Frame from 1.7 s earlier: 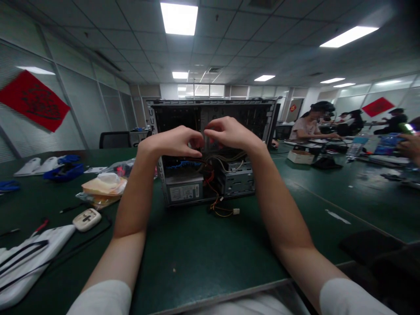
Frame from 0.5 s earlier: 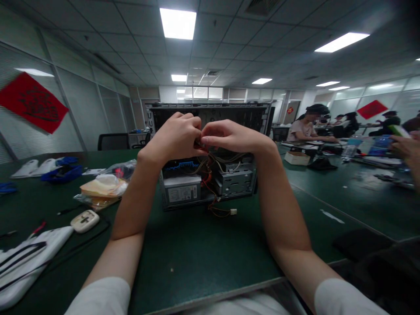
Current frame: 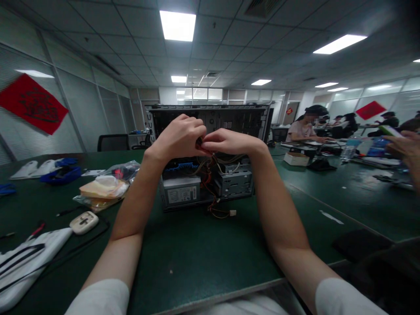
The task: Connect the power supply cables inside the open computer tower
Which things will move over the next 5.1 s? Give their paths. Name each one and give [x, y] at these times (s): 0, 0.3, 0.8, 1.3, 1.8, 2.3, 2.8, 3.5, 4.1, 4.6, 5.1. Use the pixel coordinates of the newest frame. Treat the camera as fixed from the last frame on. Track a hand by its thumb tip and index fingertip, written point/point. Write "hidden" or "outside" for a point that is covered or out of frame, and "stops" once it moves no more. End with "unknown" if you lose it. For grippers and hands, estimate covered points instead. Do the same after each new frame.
white 24-pin power connector with multicolored wires: [200, 144] [201, 133] [217, 133] [227, 136] [224, 145] [222, 145] [221, 145] [218, 141] [218, 129] stops
left hand: [208, 152]/[200, 141] [212, 146]/[214, 126] [217, 151]/[229, 112] [217, 154]/[239, 124] [218, 159]/[235, 138] [216, 164]/[235, 138] [210, 160]/[229, 137] [210, 154]/[230, 136] [218, 142]/[223, 126] [218, 146]/[221, 127] [218, 146]/[221, 128]
right hand: [200, 148]/[203, 154] [210, 152]/[210, 157] [223, 152]/[226, 157] [227, 156]/[238, 160] [226, 164]/[238, 168] [222, 166]/[239, 169] [222, 166]/[226, 170] [219, 162]/[231, 167] [219, 144]/[221, 151] [222, 147]/[222, 153] [220, 148]/[220, 154]

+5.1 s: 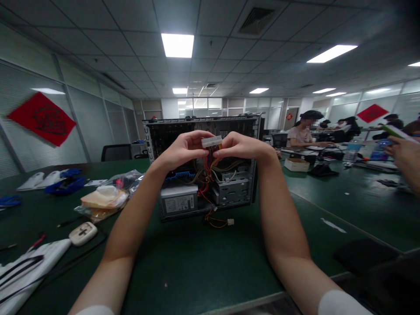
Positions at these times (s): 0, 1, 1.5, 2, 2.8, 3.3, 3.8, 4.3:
white 24-pin power connector with multicolored wires: [212, 142] [210, 143] [205, 151] [194, 165] hidden hidden hidden hidden
left hand: [211, 156]/[215, 139] [213, 155]/[217, 140] [208, 168]/[216, 144] [191, 169]/[197, 154] [151, 173]/[156, 162] [153, 173]/[157, 162] [155, 172]/[157, 160] [169, 173]/[170, 167]
right hand: [214, 158]/[215, 163] [212, 158]/[214, 163] [211, 165]/[220, 169] [199, 163]/[203, 169] [171, 161]/[175, 162] [174, 161]/[177, 161] [174, 159]/[175, 161] [171, 160]/[170, 162]

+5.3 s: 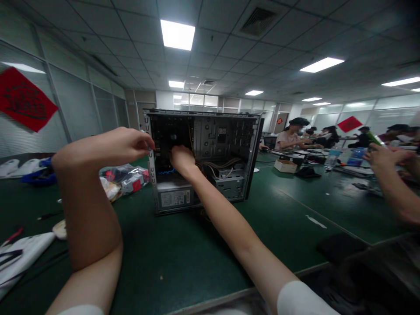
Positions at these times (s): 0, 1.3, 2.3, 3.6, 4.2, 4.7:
white 24-pin power connector with multicolored wires: hidden hidden [181, 154] [210, 136] stops
right hand: [171, 153]/[173, 155] [190, 143]/[197, 154] [195, 171]/[195, 174] [204, 155]/[203, 155] [209, 154]/[209, 156] [208, 155]/[208, 157]

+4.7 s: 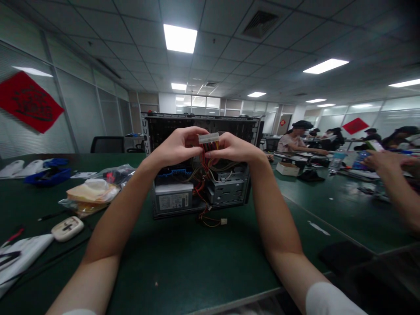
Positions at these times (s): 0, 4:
white 24-pin power connector with multicolored wires: [209, 139] [188, 164]
left hand: [205, 153]/[211, 138] [187, 167]/[187, 169]

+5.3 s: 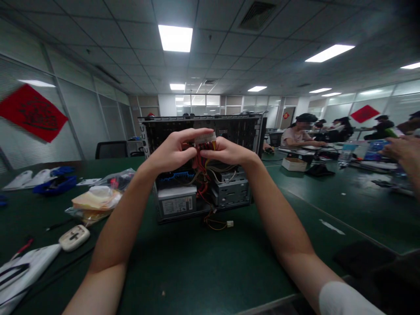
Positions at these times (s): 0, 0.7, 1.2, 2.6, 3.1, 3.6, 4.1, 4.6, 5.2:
left hand: [198, 153]/[214, 133] [197, 149]/[214, 132] [201, 158]/[219, 140] [206, 148]/[211, 137] [208, 153]/[214, 145] [210, 154]/[210, 154] [210, 156]/[209, 158] [215, 154]/[216, 152] [211, 157]/[212, 155]
right hand: [199, 157]/[197, 164] [202, 155]/[205, 160] [204, 163]/[214, 167] [206, 157]/[209, 162] [209, 163]/[211, 170] [208, 160]/[211, 169] stops

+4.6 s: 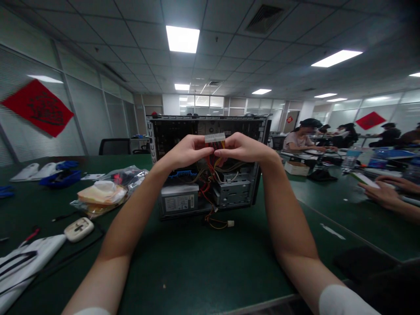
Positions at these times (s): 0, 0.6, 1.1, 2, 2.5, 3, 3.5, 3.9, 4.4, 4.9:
white 24-pin power connector with multicolored wires: [215, 138] [213, 140] [210, 143] [211, 144] [207, 147] [209, 141] [205, 141] [206, 141] [206, 140] [204, 139]
left hand: [220, 153]/[220, 151] [217, 156]/[217, 154] [216, 158]/[215, 155] [214, 154]/[213, 154] [215, 156]/[217, 159] [216, 151]/[214, 154] [214, 150]/[214, 150] [216, 151]/[214, 154] [216, 149]/[214, 153] [213, 149]/[207, 150]
right hand: [214, 157]/[216, 162] [214, 159]/[215, 164] [214, 161]/[215, 166] [214, 160]/[215, 166] [216, 162]/[216, 170] [214, 157]/[214, 167] [211, 162]/[213, 171] [215, 162]/[216, 171] [213, 160]/[215, 170] [209, 159]/[212, 169]

